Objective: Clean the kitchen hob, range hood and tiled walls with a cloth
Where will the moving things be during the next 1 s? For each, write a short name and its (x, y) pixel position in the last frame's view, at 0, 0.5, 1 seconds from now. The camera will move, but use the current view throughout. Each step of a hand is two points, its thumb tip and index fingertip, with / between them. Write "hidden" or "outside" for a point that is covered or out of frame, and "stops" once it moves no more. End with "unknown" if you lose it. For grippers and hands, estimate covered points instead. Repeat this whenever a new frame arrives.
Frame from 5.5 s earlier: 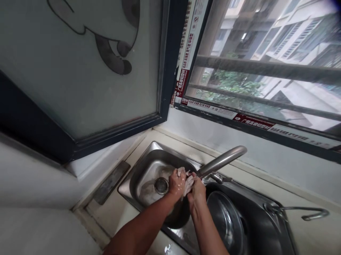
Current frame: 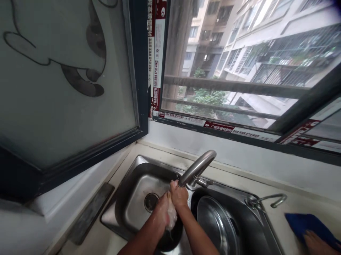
right hand: (167, 188)/(165, 193) (159, 194)/(158, 196) (175, 197)/(175, 206)

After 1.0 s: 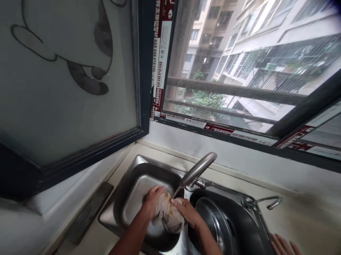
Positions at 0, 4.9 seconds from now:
pale pink cloth: (169, 212) (163, 204)
right hand: (174, 197)/(174, 205) (164, 184)/(164, 186)

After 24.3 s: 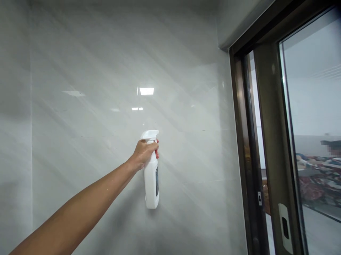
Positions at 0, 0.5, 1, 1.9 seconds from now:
pale pink cloth: hidden hidden (179, 217) (163, 217)
white spray bottle: (151, 172) (153, 160) (164, 172) (148, 159)
left hand: (159, 150)/(159, 144) (159, 139)/(158, 134) (173, 149)/(173, 143) (159, 136)/(157, 131)

